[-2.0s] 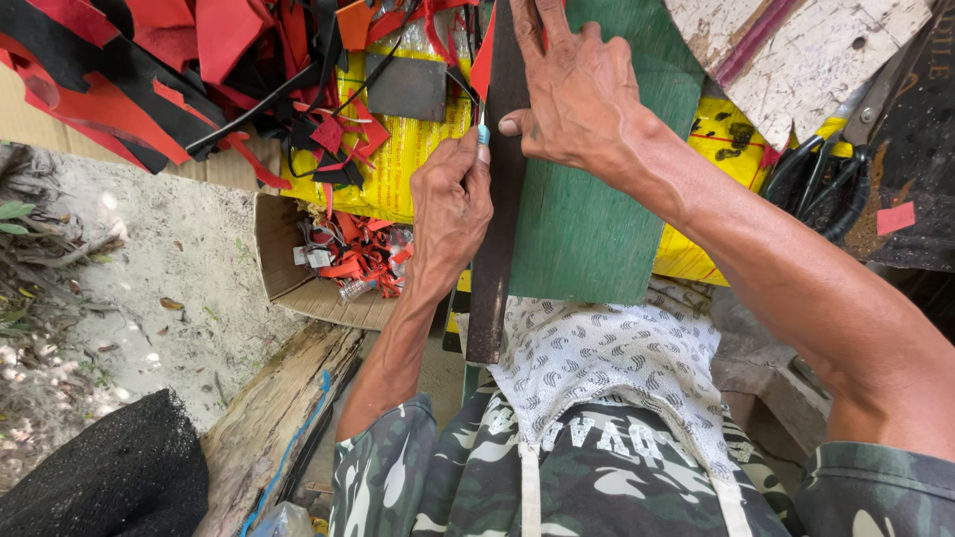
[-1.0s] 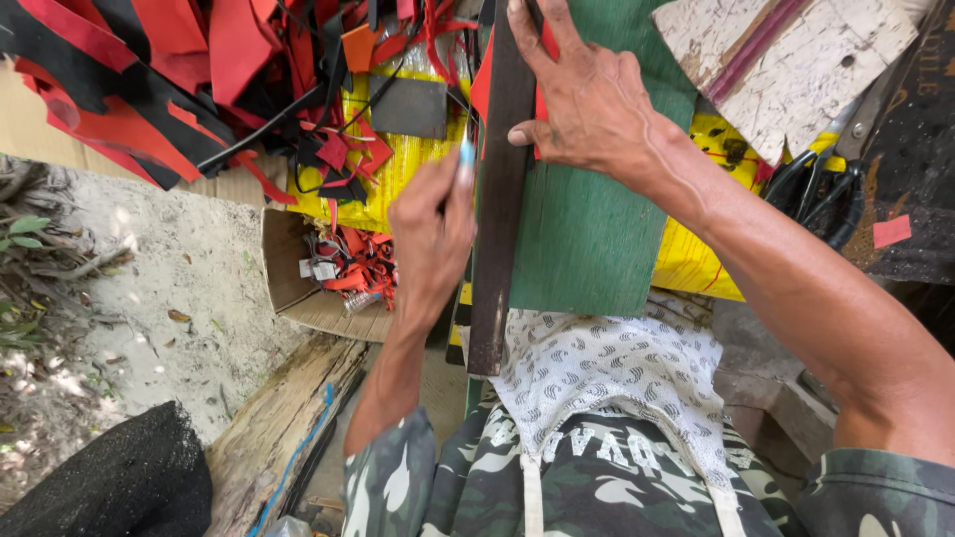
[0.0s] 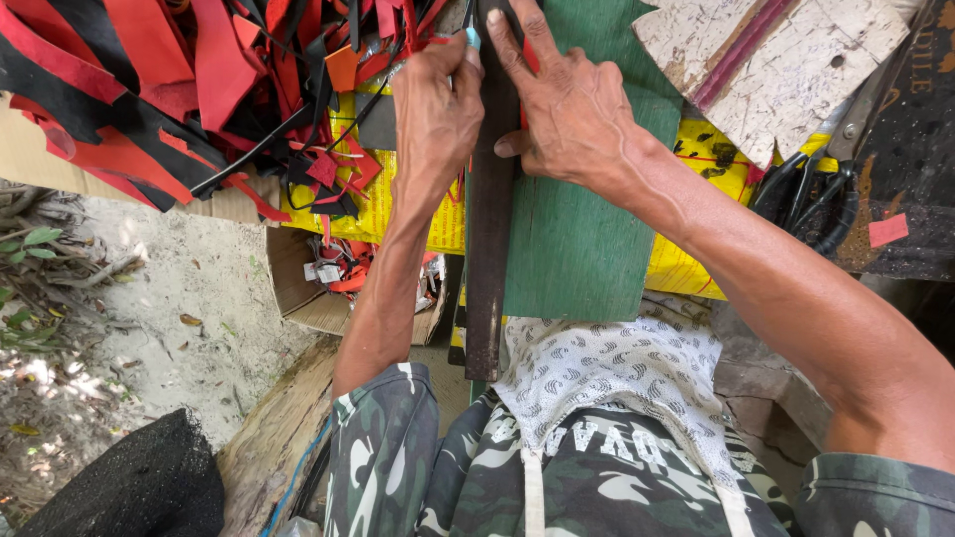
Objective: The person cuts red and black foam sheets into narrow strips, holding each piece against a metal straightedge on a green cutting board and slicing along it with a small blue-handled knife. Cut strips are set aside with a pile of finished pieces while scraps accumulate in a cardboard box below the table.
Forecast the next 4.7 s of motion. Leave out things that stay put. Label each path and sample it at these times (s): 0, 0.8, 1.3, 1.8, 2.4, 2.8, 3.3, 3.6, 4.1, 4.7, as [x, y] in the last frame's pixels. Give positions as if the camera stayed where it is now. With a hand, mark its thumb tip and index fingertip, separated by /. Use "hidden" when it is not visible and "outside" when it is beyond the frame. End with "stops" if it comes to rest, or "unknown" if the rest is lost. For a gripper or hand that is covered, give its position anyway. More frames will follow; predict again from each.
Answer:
small blue-handled knife: [473, 39] [472, 166] [466, 216] [472, 26] [472, 37] [471, 71] [471, 147] [469, 213] [438, 19] outside
left hand: [470, 51]/[466, 44] [469, 186]/[470, 176] [463, 221]/[463, 201] [471, 34]/[480, 28] [467, 43]/[470, 58] [468, 79]/[469, 87] [468, 150]/[470, 149] [465, 222]/[467, 197] [460, 37]/[438, 3] outside

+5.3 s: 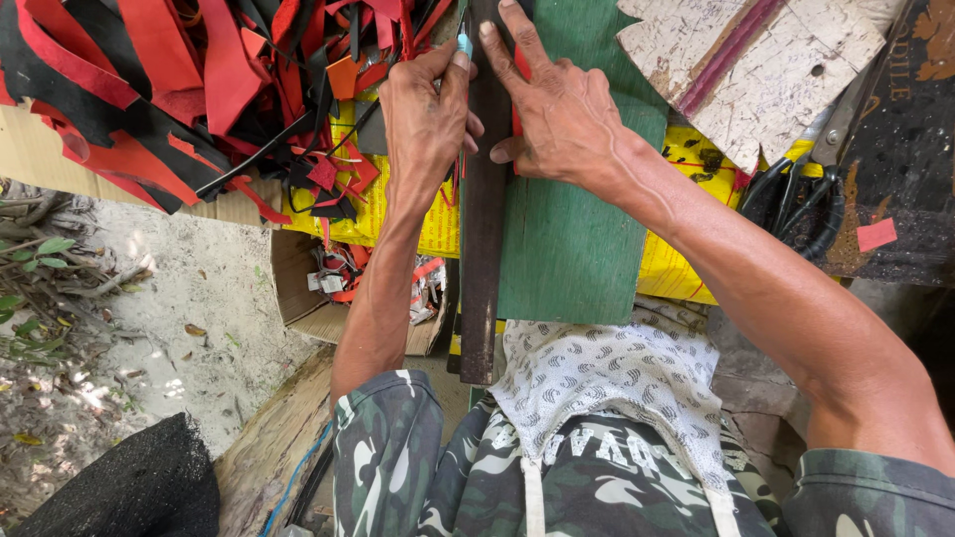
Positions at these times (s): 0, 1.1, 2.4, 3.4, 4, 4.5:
small blue-handled knife: [464, 46] [467, 89] [448, 305] [446, 293] [426, 295] [420, 279]
long dark metal straightedge: [483, 185] [485, 190] [486, 184] [485, 180] [473, 178] [451, 132]
black foam piece with two red stripes: [521, 72] [522, 74] [524, 98] [523, 90] [581, 120] [604, 155]
left hand: [462, 52]/[466, 38] [462, 97]/[462, 124] [471, 313]/[451, 304] [474, 307]/[454, 294] [452, 295]/[434, 290] [447, 285]/[429, 279]
right hand: [505, 163]/[490, 27] [509, 160]/[490, 22] [538, 110]/[554, 47] [534, 98]/[540, 95] [617, 143]/[641, 114] [624, 195]/[625, 182]

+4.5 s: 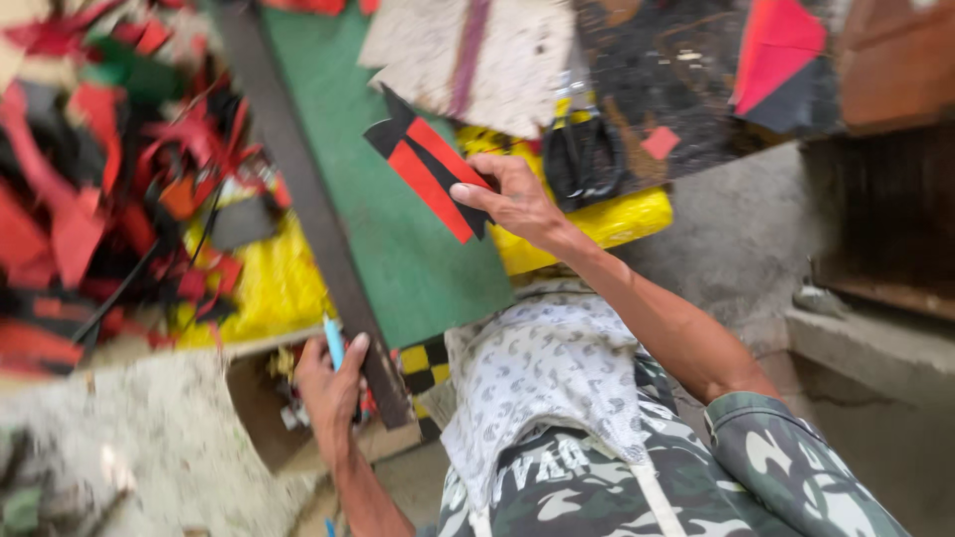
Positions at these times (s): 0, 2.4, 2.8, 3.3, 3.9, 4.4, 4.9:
small blue-handled knife: [334, 343] [328, 346] [342, 337] [351, 332] [342, 340] [331, 342] [328, 347]
long dark metal straightedge: [309, 206] [309, 224] [325, 217] [346, 215] [326, 203] [312, 200] [300, 203]
black foam piece with two red stripes: [428, 167] outside outside outside hidden hidden hidden
black foam piece with red patch: hidden hidden hidden hidden outside [486, 79] [482, 63]
left hand: [362, 338]/[346, 341] [361, 345]/[348, 347] [375, 336]/[361, 337] [384, 333]/[371, 337] [375, 338]/[360, 347] [364, 341]/[359, 340] [361, 348]/[353, 350]
right hand: [457, 190]/[457, 182] outside outside outside [516, 29]/outside [499, 86]/[501, 8] [520, 32]/[521, 11]

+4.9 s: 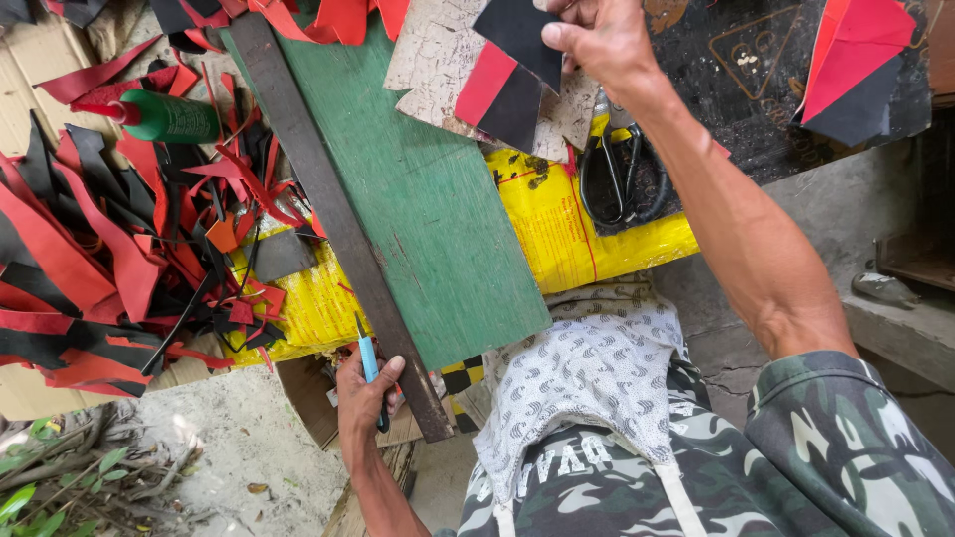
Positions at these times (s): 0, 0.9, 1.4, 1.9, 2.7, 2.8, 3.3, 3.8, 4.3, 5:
small blue-handled knife: [369, 359] [365, 363] [363, 363] [361, 364] [358, 375] [358, 376] [358, 377] [357, 374] stops
long dark metal straightedge: [334, 221] [331, 228] [331, 230] [331, 234] [325, 252] [325, 252] [322, 254] [322, 253] [326, 248] [321, 234]
left hand: [400, 360]/[392, 360] [397, 365]/[385, 359] [397, 366]/[385, 359] [396, 365]/[382, 361] [394, 381]/[376, 386] [395, 382]/[377, 388] [395, 384]/[376, 390] [395, 382]/[376, 388] [395, 378]/[377, 385] [395, 378]/[372, 381]
right hand: [551, 34]/[552, 12] [534, 40]/[531, 21] [538, 39]/[541, 15] [524, 133]/[526, 50] [513, 109]/[523, 10] [516, 114]/[518, 19] [510, 113]/[501, 51] [512, 118]/[509, 30] [513, 117]/[509, 26] [516, 114]/outside

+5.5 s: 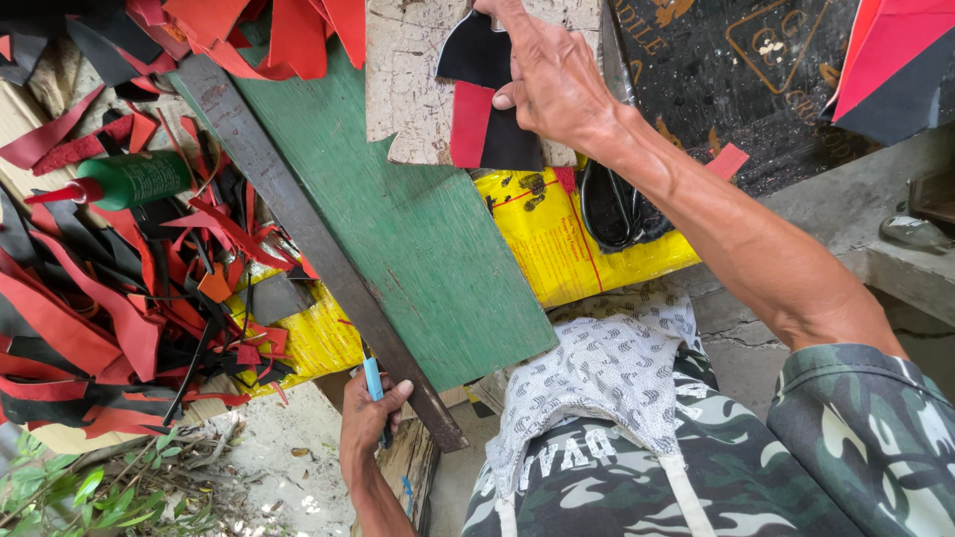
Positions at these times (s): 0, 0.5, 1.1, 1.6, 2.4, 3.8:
small blue-handled knife: [373, 379] [373, 377] [381, 373] [375, 402] [355, 431] [436, 388]
long dark metal straightedge: [318, 249] [319, 250] [332, 243] [349, 276] [349, 312] [400, 265]
black foam piece with red patch: [486, 90] [486, 88] [490, 88] [415, 200] [368, 187] [363, 194]
left hand: [409, 384]/[389, 388] [410, 382]/[389, 389] [412, 373]/[401, 384] [404, 397]/[398, 395] [382, 427]/[389, 412] [447, 373]/[464, 387]
right hand: [503, 88]/outside [506, 87]/[485, 23] [510, 88]/[520, 25] [424, 175]/[395, 148] [319, 137]/[326, 133] [410, 236]/[375, 198]

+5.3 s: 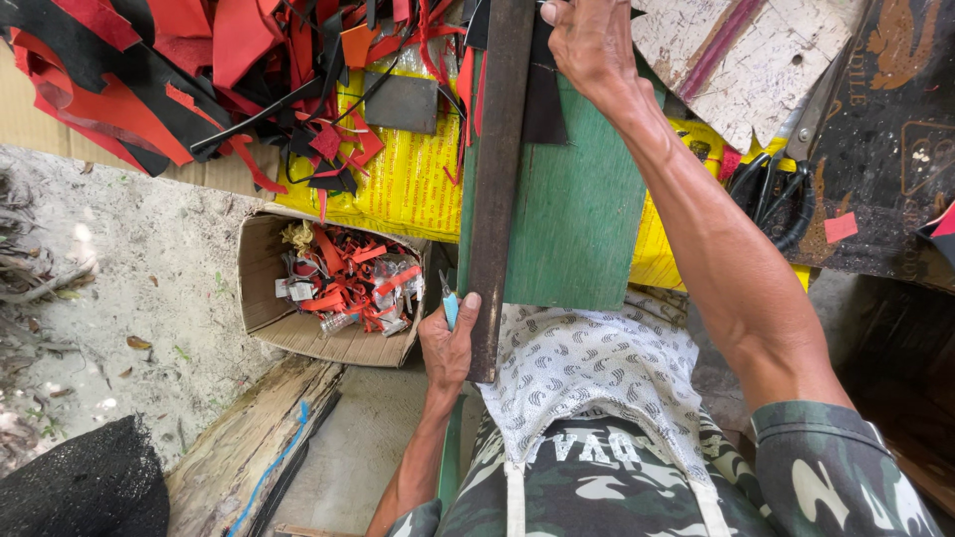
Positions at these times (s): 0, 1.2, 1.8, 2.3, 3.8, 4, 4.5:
small blue-handled knife: [451, 307] [452, 307] [453, 306] [396, 290] [408, 175] [345, 160] [475, 39]
left hand: [472, 298]/[477, 323] [478, 296]/[479, 321] [476, 297]/[473, 324] [418, 281]/[418, 273] [392, 176]/[394, 165] [348, 136]/[366, 138] [476, 49]/[476, 37]
right hand: [566, 2]/[578, 21] [549, 26]/[524, 6] [532, 73]/[516, 23] [501, 142]/[510, 17] [514, 141]/[506, 19] [519, 144]/[508, 23] [512, 143]/[507, 7]

